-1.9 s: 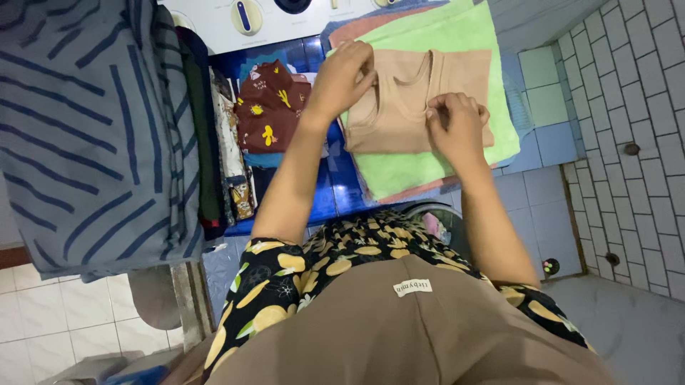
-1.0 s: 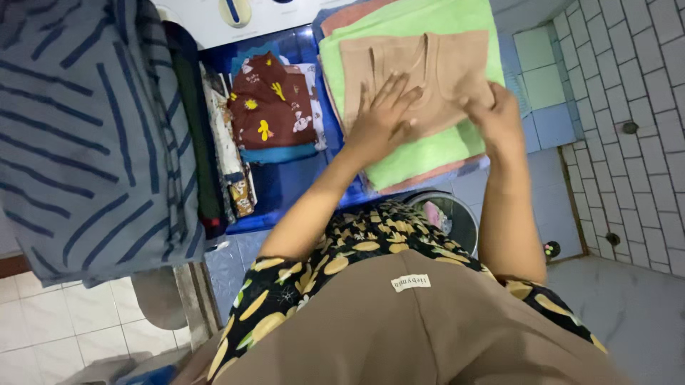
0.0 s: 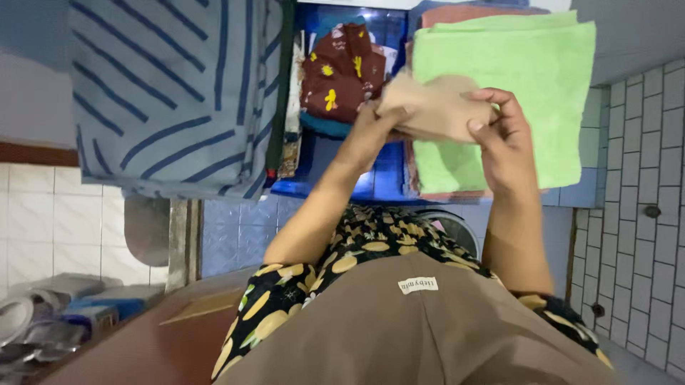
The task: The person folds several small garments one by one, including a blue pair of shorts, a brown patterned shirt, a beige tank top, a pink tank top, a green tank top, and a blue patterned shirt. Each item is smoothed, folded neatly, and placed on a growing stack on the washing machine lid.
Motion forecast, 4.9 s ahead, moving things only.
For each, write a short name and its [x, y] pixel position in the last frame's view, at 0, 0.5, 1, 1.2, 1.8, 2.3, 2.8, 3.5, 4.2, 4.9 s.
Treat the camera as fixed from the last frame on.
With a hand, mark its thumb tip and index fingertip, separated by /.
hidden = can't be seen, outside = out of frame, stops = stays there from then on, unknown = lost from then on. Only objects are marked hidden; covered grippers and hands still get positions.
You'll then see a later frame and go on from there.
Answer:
beige tank top: [433, 107] [362, 43] [344, 73] [340, 80] [363, 73] stops
pink tank top: [455, 231] [455, 231] [455, 231] [455, 231] [455, 231] [455, 231] [455, 231] [485, 227] [466, 147] [390, 101]
left hand: [406, 111]/[410, 105] [342, 63]/[335, 50] [375, 77]/[365, 42] [364, 83]/[353, 48] [500, 181]/[518, 162] [453, 222]/[453, 216] [426, 243]/[428, 236] [483, 222]/[485, 219] [454, 140]/[453, 117] [365, 109]/[372, 95]
right hand: [467, 122]/[478, 92] [394, 77]/[390, 64] [364, 133]/[361, 119] [362, 149]/[363, 122] [544, 214]/[537, 205] [476, 260]/[472, 259] [448, 254]/[453, 249] [500, 233]/[490, 237] [501, 143]/[494, 145] [415, 109]/[412, 95]

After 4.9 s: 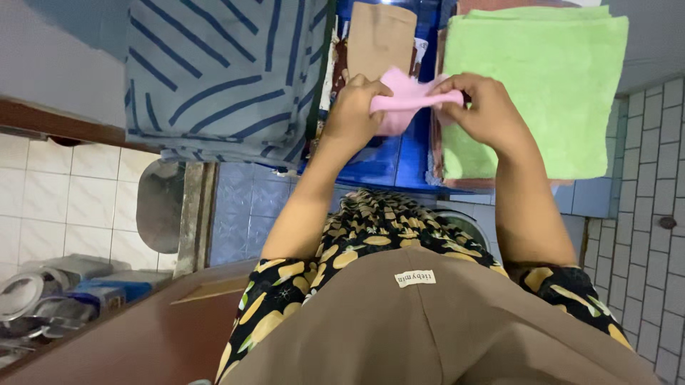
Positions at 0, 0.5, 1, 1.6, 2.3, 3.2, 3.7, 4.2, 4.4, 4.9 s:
beige tank top: [381, 41] [381, 41] [381, 41] [375, 32] [338, 133] stops
pink tank top: [409, 101] [407, 37] [366, 67] [361, 69] [308, 131] stops
lime green tank top: [469, 234] [469, 234] [469, 234] [469, 234] [469, 234] [469, 234] [483, 234] [544, 268] [529, 249] [448, 217]
left hand: [378, 110]/[387, 92] [376, 26]/[376, 18] [340, 49]/[331, 22] [346, 58]/[327, 46] [509, 198]/[517, 191] [393, 261]/[395, 257] [437, 251]/[443, 238] [472, 223]/[476, 218] [471, 202]/[478, 209] [457, 209]/[465, 203]
right hand: [441, 112]/[437, 93] [432, 51]/[441, 41] [356, 118]/[352, 101] [376, 87]/[394, 50] [539, 229]/[538, 230] [408, 285]/[418, 280] [471, 245]/[474, 244] [625, 307]/[639, 292] [605, 284]/[624, 271] [459, 230]/[474, 219]

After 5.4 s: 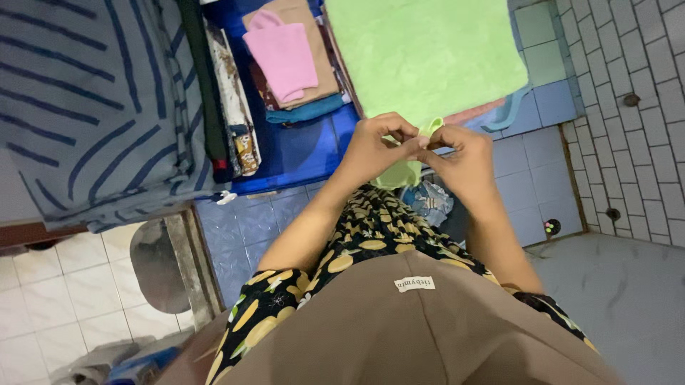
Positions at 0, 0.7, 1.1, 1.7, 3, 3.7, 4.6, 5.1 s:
lime green tank top: [405, 163] [405, 153] [423, 134] [406, 117] [424, 63] [442, 58] [489, 58] [485, 57]
left hand: [421, 140]/[416, 140] [380, 105]/[394, 103] [362, 116]/[365, 111] [356, 109]/[359, 101] [358, 101]/[372, 90] [355, 39]/[336, 7] [415, 22]/[412, 1] outside
right hand: [415, 151]/[428, 144] [434, 120]/[435, 119] [475, 92]/[465, 83] [445, 87]/[438, 71] [487, 82]/[481, 49] [575, 66]/[591, 52] [569, 57]/[572, 54] [566, 38]/[570, 43]

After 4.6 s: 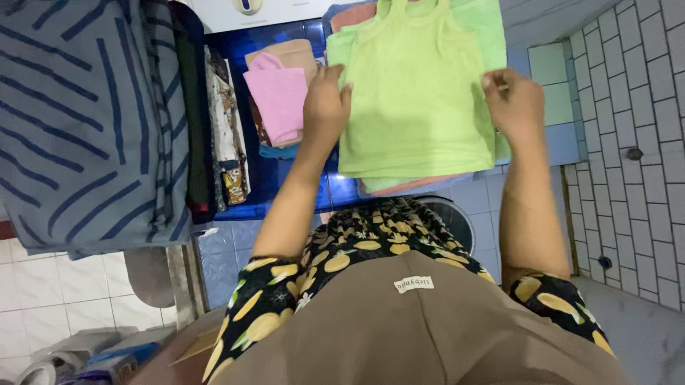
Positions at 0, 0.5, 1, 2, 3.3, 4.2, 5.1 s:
lime green tank top: [417, 96] [415, 96] [445, 25] [401, 99] [381, 107] [405, 93] [377, 98]
left hand: [351, 83]/[344, 68] [347, 50]/[348, 58] outside [370, 79]/[377, 62] [374, 72]/[369, 74] [426, 142]/[432, 105] [347, 135]/[336, 125]
right hand: [485, 81]/[488, 78] [479, 67]/[484, 70] outside [418, 72]/[434, 67] [406, 95]/[410, 91] [459, 123]/[476, 120] [392, 124]/[401, 101]

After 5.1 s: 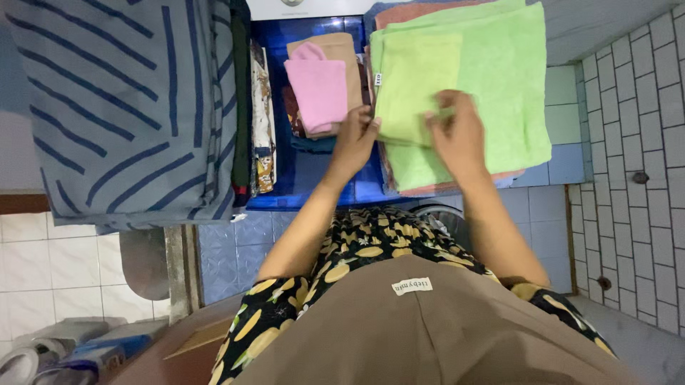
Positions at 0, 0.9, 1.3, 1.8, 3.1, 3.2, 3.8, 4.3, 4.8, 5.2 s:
lime green tank top: [417, 86] [326, 37] [318, 55] outside stops
cream striped sock: hidden hidden hidden hidden [438, 229] [435, 239] [476, 191] [431, 105] [285, 129] [285, 129]
left hand: [377, 121]/[367, 110] [307, 73]/[310, 66] [323, 115]/[302, 90] [384, 138]/[393, 111] [418, 222]/[421, 220] [418, 222]/[420, 221] [483, 187]/[479, 169] [410, 126]/[407, 117] [342, 97]/[331, 77] [435, 166]/[439, 161]
right hand: [427, 115]/[440, 93] [383, 54]/[378, 53] [357, 121]/[355, 100] [461, 150]/[454, 137] [440, 233]/[451, 225] [434, 241]/[439, 237] [489, 186]/[494, 185] [447, 68]/[455, 57] [395, 14]/outside [506, 119]/[508, 118]

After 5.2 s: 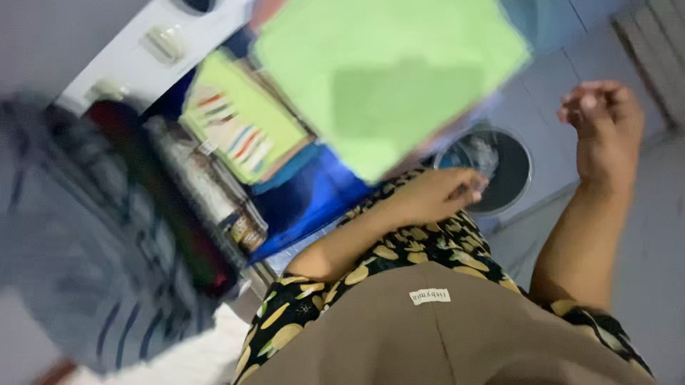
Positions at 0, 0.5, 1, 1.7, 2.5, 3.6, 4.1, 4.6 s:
blue patterned shirt: [476, 155] [476, 155] [475, 187] [531, 181] [429, 113] [423, 136] [425, 123] [433, 117]
left hand: [479, 194]/[483, 179] [472, 175]/[470, 173] [436, 199]/[438, 195] [504, 182]/[522, 162] [355, 142]/[349, 133] [403, 144]/[395, 128] [414, 123]/[413, 106] [419, 111]/[419, 91]
right hand: [579, 100]/[583, 96] [509, 191]/[505, 190] [468, 200]/[470, 195] [542, 201]/[545, 195] [598, 33]/[615, 7] [428, 153]/[436, 132] [452, 131]/[455, 115] [458, 126]/[460, 99]

